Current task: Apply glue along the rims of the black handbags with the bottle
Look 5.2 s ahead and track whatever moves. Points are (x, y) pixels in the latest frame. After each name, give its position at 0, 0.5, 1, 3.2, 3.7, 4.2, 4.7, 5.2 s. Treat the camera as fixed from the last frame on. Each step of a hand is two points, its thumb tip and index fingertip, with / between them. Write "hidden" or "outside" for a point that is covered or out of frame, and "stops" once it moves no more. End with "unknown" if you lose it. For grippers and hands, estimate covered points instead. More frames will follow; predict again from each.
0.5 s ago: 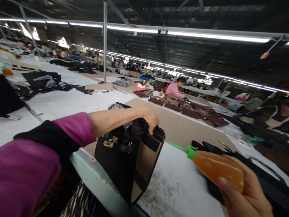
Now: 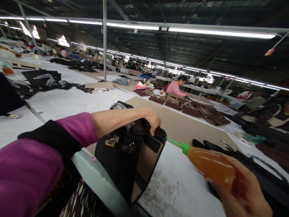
amber glue bottle with green nozzle: (210, 166) (208, 173) (206, 173) (180, 181) (169, 168) (166, 168) (165, 175) (166, 180)
black handbag with gold clasps: (130, 154) (130, 154) (129, 154) hidden (120, 142) (116, 147) (112, 150) (110, 154)
right hand: (210, 173)/(220, 156) (206, 183)/(216, 163) (204, 181)/(217, 164) (183, 181)/(184, 172) (168, 170)/(175, 161) (165, 168)/(170, 161) (166, 173)/(169, 167) (167, 175)/(167, 171)

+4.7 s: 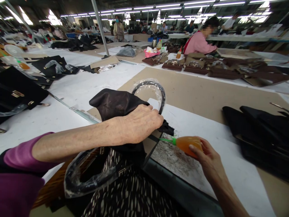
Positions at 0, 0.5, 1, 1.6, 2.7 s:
amber glue bottle with green nozzle: (189, 145) (189, 149) (188, 155) (188, 163) (187, 173)
black handbag with gold clasps: (129, 127) (127, 131) (127, 132) (128, 135) (128, 135)
right hand: (190, 144)/(192, 138) (191, 146)/(190, 141) (191, 151)/(189, 145) (191, 162)/(187, 150) (192, 169)/(184, 159)

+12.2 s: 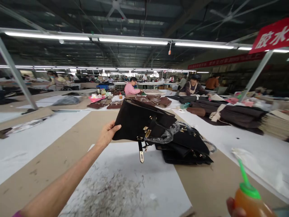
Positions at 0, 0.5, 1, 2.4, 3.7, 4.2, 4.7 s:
amber glue bottle with green nozzle: hidden (194, 159) (161, 128) (149, 131) (144, 125) (144, 126) hidden
black handbag with wrapped handles: (144, 122) (128, 143) (120, 154) (115, 174) (104, 172) (100, 171) (114, 168)
left hand: (123, 127)/(123, 123) (103, 152)/(105, 149) (101, 165)/(104, 165) (107, 149)/(105, 148) unknown

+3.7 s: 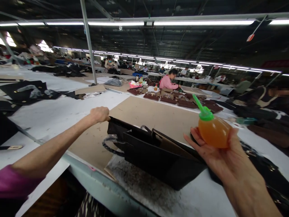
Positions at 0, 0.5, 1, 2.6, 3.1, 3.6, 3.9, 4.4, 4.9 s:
amber glue bottle with green nozzle: (214, 131) (215, 132) hidden (229, 164) (235, 168) (228, 158) (224, 152) (222, 158) (222, 158)
black handbag with wrapped handles: (156, 156) (159, 155) (164, 157) (146, 151) (138, 157) (138, 161) stops

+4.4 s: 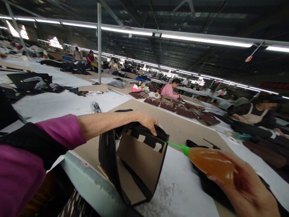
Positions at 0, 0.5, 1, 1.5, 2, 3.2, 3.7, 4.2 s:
amber glue bottle with green nozzle: (211, 165) (212, 165) (209, 174) (207, 197) hidden (185, 182) (180, 175) (177, 177)
black handbag with wrapped handles: (133, 163) (133, 162) (134, 161) (135, 160) (136, 159) (125, 154) (120, 162) (120, 166)
left hand: (154, 136)/(155, 136) (155, 137)/(156, 136) (155, 138)/(156, 138) (156, 139)/(156, 138) (155, 140)/(157, 139) (139, 134)/(147, 131) (140, 145)/(145, 142) (139, 150)/(144, 146)
right hand: (214, 176)/(220, 154) (213, 172)/(220, 154) (212, 182)/(216, 161) (210, 205)/(210, 181) unknown

